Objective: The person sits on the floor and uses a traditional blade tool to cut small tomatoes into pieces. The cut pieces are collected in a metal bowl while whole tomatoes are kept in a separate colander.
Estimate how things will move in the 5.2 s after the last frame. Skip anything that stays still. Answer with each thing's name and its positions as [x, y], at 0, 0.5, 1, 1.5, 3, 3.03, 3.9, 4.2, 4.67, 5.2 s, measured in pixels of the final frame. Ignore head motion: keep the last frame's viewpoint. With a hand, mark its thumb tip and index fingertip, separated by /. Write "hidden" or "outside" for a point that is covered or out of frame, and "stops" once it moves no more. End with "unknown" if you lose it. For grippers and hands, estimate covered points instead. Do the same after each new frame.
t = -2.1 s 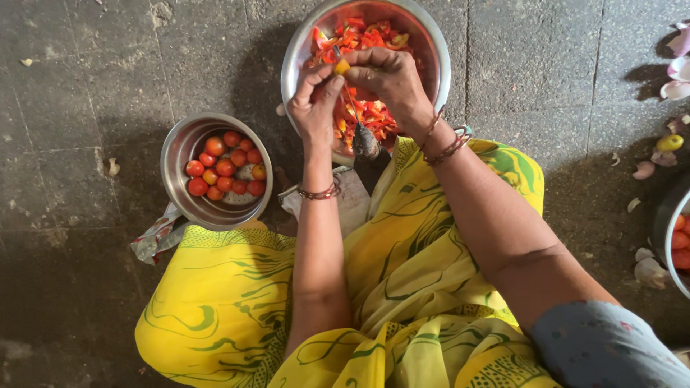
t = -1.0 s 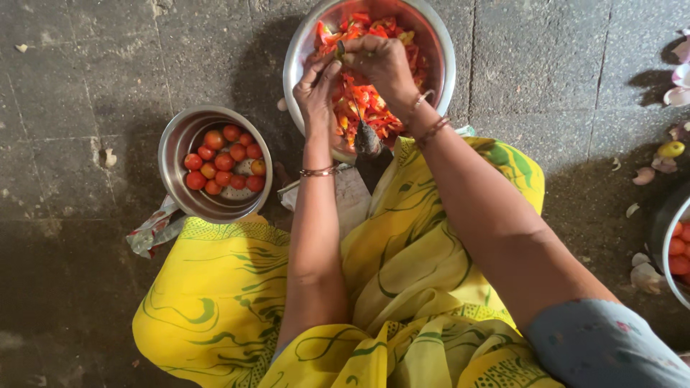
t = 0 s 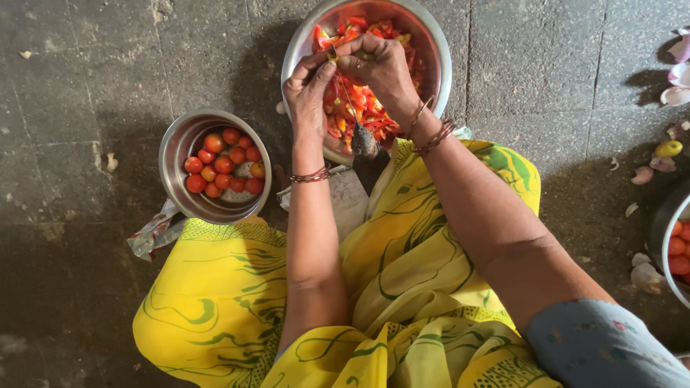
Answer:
yellow-orange tomato: [332, 57] [370, 66] [335, 81] [325, 63] [339, 79] [340, 77] [340, 67] [343, 60] [346, 61] [342, 80]
left hand: [330, 69]/[325, 59] [347, 95]/[330, 76] [333, 92]/[317, 74] [329, 69]/[316, 53] [336, 88]/[328, 73] [338, 92]/[331, 76] [337, 81]/[328, 69] [333, 71]/[328, 61] [343, 78]/[337, 69] [338, 93]/[333, 85]
right hand: [342, 59]/[342, 56] [375, 38]/[361, 50] [348, 78]/[344, 72] [348, 59]/[346, 53] [356, 74]/[351, 68] [357, 78]/[350, 72] [353, 73]/[347, 67] [348, 63]/[345, 55] [359, 69]/[355, 62] [355, 84]/[352, 71]

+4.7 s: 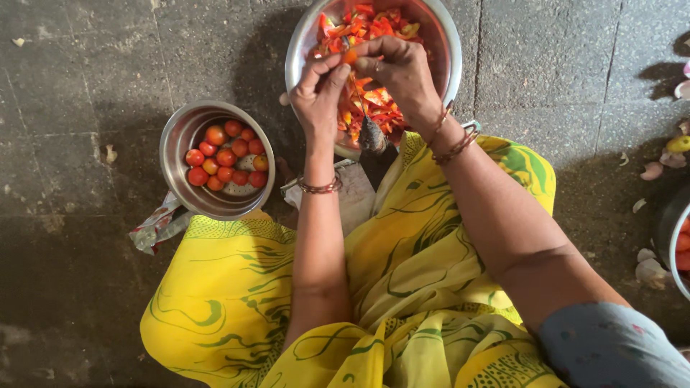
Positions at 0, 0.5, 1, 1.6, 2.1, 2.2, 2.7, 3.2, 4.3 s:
yellow-orange tomato: [349, 56] [345, 75] [343, 50] hidden hidden hidden hidden hidden hidden
small red tomato: hidden hidden hidden [323, 108] [347, 77] [346, 70] [343, 62] [337, 49] [336, 56]
left hand: [346, 73]/[340, 63] [340, 88]/[336, 80] [337, 62]/[332, 53] [278, 93]/[296, 68] [344, 88]/[334, 66] [344, 84]/[331, 62] [339, 72]/[326, 50] [334, 65]/[331, 50] [340, 69]/[326, 48]
right hand: [362, 64]/[359, 57] [358, 79]/[355, 66] [347, 52]/[346, 50] [338, 125]/[327, 91] [355, 75]/[348, 61] [353, 72]/[347, 55] [349, 61]/[343, 46] [351, 46]/[346, 40] [356, 56]/[352, 50]

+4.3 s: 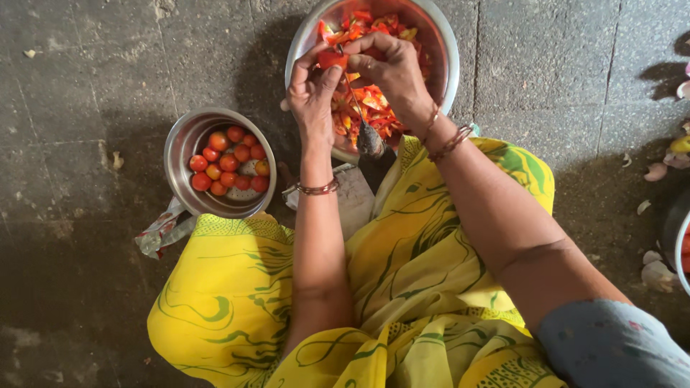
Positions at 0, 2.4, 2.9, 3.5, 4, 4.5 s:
small red tomato: [332, 60] hidden hidden hidden [320, 43] [352, 25]
right hand: [352, 60]/[348, 54] [397, 76]/[391, 78] [423, 63]/[426, 57] [410, 89]/[438, 84] [403, 49]/[391, 28] [366, 29]/[363, 21]

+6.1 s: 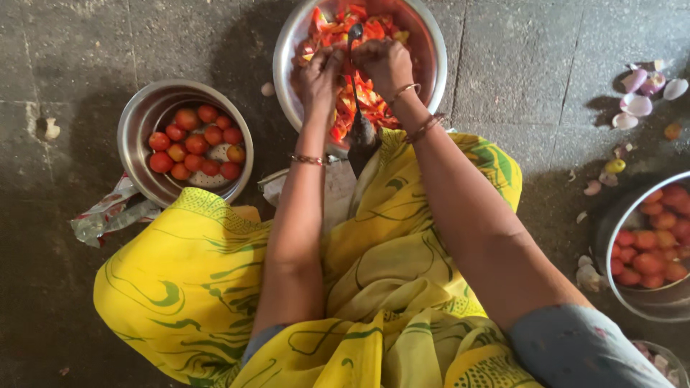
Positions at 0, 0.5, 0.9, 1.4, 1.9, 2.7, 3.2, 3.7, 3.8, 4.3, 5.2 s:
small red tomato: [348, 57] [346, 52] [344, 34] [366, 57] [342, 50] [337, 47] [332, 39] [347, 48] [344, 39] [347, 42] [347, 34]
left hand: [340, 54]/[340, 53] [348, 59]/[341, 47] [342, 47]/[337, 36] [331, 73]/[315, 55] [343, 65]/[328, 44] [329, 63]/[325, 53] [334, 51]/[324, 36] [340, 65]/[336, 51] [339, 56]/[334, 42] [339, 62]/[335, 52] [343, 48]/[342, 39]
right hand: [356, 62]/[356, 54] [358, 60]/[357, 49] [354, 40]/[355, 36] [375, 26]/[359, 34] [358, 46]/[356, 36] [361, 46]/[359, 34] [350, 39]/[348, 33] [362, 53]/[358, 47] [357, 44]/[352, 37] [359, 52]/[357, 46] [359, 43]/[359, 37]

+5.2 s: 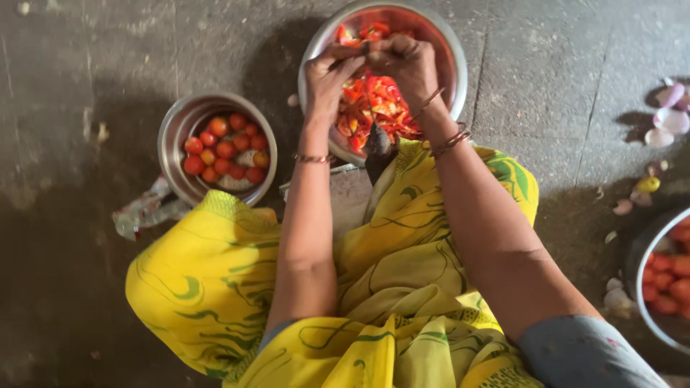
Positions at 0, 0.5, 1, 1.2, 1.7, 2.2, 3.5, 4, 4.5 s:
small orange-red tomato: [241, 141] [241, 141] [249, 129] [251, 124] [259, 111] [361, 88] [360, 63] [369, 44] [357, 75]
small red tomato: [259, 141] [259, 141] [263, 137] [265, 136] [270, 132] [339, 114] hidden [340, 100] hidden
left hand: [361, 64]/[360, 56] [278, 90]/[270, 84] [278, 136]/[259, 126] [282, 141]/[269, 136] [255, 108]/[266, 109] [366, 105]/[347, 66] [358, 77]/[347, 54] [336, 68]/[338, 61] [357, 85]/[344, 64]
right hand: [377, 58]/[376, 53] [428, 27]/[428, 22] [443, 24]/[443, 10] [444, 23]/[442, 11] [420, 34]/[415, 39] [372, 76]/[359, 74] [369, 69]/[364, 54] [376, 48]/[374, 36] [372, 71]/[370, 66]

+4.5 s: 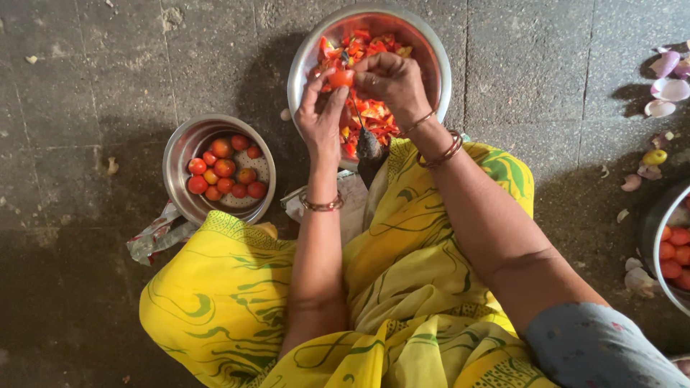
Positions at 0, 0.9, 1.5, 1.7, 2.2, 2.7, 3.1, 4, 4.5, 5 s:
small orange-red tomato: [341, 79] [339, 67] [340, 66] [344, 62] [338, 60] [346, 69] [344, 63] [342, 58] [366, 68] hidden
small red tomato: hidden hidden hidden hidden hidden hidden hidden hidden [325, 117] [345, 74]
left hand: [344, 88]/[330, 68] [338, 77]/[328, 62] [339, 80]/[331, 68] [335, 81]/[330, 70] [336, 73]/[330, 61] [346, 81]/[339, 71] [336, 69]/[333, 61] [339, 69]/[336, 60] [318, 83]/[317, 71] [345, 88]/[333, 71]
right hand: [358, 72]/[356, 67] [354, 64]/[350, 59] [354, 66]/[351, 58] [352, 65]/[349, 57] [347, 63]/[343, 55] [358, 71]/[353, 64] [350, 67]/[347, 52] [353, 63]/[352, 56] [372, 42]/[362, 50] [363, 73]/[360, 65]

